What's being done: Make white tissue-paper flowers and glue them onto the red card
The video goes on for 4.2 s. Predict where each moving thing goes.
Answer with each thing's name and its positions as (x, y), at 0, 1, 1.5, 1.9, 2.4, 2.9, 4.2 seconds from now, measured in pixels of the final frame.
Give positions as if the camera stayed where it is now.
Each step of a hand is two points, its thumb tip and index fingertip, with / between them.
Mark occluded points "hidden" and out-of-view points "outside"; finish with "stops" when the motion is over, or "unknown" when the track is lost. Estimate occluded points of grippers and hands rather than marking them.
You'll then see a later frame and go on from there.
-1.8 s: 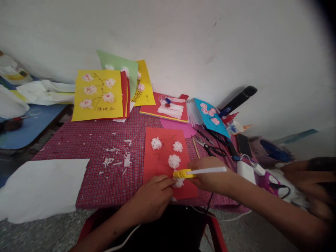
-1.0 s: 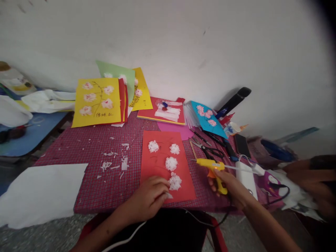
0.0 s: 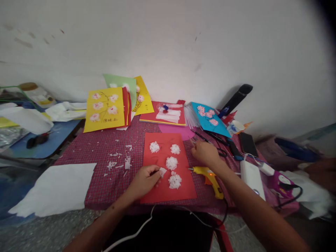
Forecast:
wooden stick: (192, 144) (177, 172) (183, 164) (170, 159) (168, 157) (167, 158) (178, 158)
left hand: (163, 171)/(162, 178) (165, 176)/(166, 181) (166, 181)/(165, 184) (165, 176)/(162, 183) (166, 173)/(167, 177) (165, 176)/(167, 177) (163, 175)/(167, 176)
right hand: (197, 148)/(197, 146) (177, 173)/(171, 173) (177, 163)/(177, 174) (165, 163)/(167, 166) (165, 162)/(172, 167) (164, 163)/(171, 168) (175, 158)/(176, 163)

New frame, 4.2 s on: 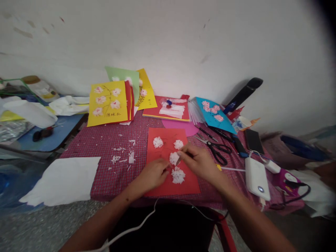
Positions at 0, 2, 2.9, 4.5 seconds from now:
yellow hot glue gun: (219, 167) (213, 170) (228, 170) (185, 176)
wooden stick: (182, 154) (187, 144) stops
left hand: (167, 170)/(170, 172) (165, 180)/(168, 183) (165, 180)/(169, 179) (163, 180)/(166, 181)
right hand: (179, 153)/(181, 159) (215, 176)/(217, 178) (225, 179)/(230, 175) (191, 183)/(186, 182)

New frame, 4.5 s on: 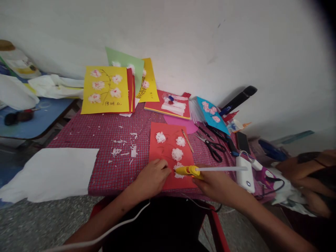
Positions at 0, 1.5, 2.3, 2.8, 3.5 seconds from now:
yellow hot glue gun: (189, 171) (188, 172) (187, 171) (189, 177) (211, 160)
right hand: (196, 177)/(190, 176) (196, 178)/(194, 180) (194, 177)/(191, 178) (198, 183)/(194, 185) (210, 162)/(209, 167)

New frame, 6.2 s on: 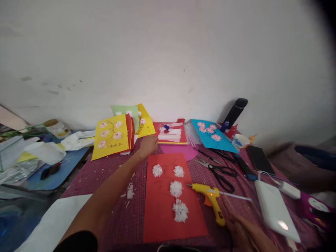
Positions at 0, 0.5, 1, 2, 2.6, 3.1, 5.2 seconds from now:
wooden stick: hidden (234, 207) (189, 168) (194, 172) stops
left hand: (156, 142)/(156, 143) (161, 138)/(159, 135) (157, 140)/(157, 140) (156, 137)/(158, 136) (164, 142)/(168, 134) (168, 140)/(169, 141) (155, 139)/(160, 132)

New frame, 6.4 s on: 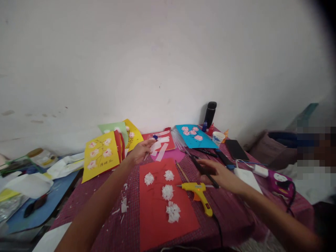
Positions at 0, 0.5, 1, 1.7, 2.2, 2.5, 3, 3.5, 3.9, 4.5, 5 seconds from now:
wooden stick: (183, 173) (183, 173) (183, 173) (183, 173) (183, 173) (183, 173) (183, 173) (183, 173) (183, 173) (179, 162) (197, 186)
black scissors: (202, 170) (184, 189) (181, 189) (177, 171) (175, 164) (183, 160) (192, 167) (202, 168) (202, 167) (210, 169) (210, 169)
white tissue strip: (156, 146) (167, 161) (167, 166) (163, 154) (160, 154) (154, 150) (152, 156) stops
small white tissue square: hidden hidden hidden hidden (178, 159) (178, 159) (178, 159) (178, 159) (178, 157) (161, 166) (146, 201)
left hand: (152, 151)/(156, 141) (160, 166)/(165, 154) (159, 173)/(164, 161) (161, 157)/(161, 152) (160, 153)/(160, 150) (153, 151)/(154, 147) (169, 163)/(173, 150) (176, 159)/(176, 157) (176, 156)/(177, 157) (163, 167)/(161, 166) (152, 200)/(152, 191)
right hand: (200, 178)/(192, 165) (187, 204)/(179, 190) (178, 203)/(176, 190) (174, 178)/(172, 172) (173, 169)/(171, 165) (181, 164)/(178, 159) (191, 169)/(188, 166) (211, 174)/(206, 165) (213, 172)/(208, 166) (183, 168)/(184, 168) (191, 186)/(189, 185)

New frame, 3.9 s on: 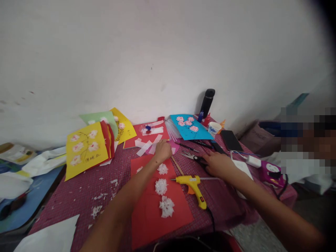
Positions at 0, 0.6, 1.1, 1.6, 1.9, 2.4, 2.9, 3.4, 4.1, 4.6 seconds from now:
wooden stick: (177, 165) (173, 156) (192, 184) (195, 200) (177, 213) (172, 211) (176, 230) (164, 217) (171, 204) (151, 191)
black scissors: (196, 159) (205, 160) stops
small white tissue square: (173, 150) (153, 164) (136, 205) (142, 212) (144, 214) (141, 217) (140, 215) (140, 216) (141, 217) hidden
left hand: (170, 149)/(172, 149) (156, 162)/(153, 161) (143, 199)/(144, 189) (147, 208)/(150, 207) (148, 211)/(152, 210) (148, 212)/(151, 212) (148, 209)/(151, 208) (149, 210)/(151, 210) (151, 214)/(151, 213) (153, 215)/(157, 216)
right hand: (208, 165)/(204, 159) (177, 161)/(179, 161) (187, 185)/(184, 182) (187, 204)/(184, 202) (169, 217)/(164, 220) (165, 218)/(161, 222) (172, 234)/(166, 215) (165, 224)/(156, 218) (163, 206)/(160, 209) (147, 204)/(153, 210)

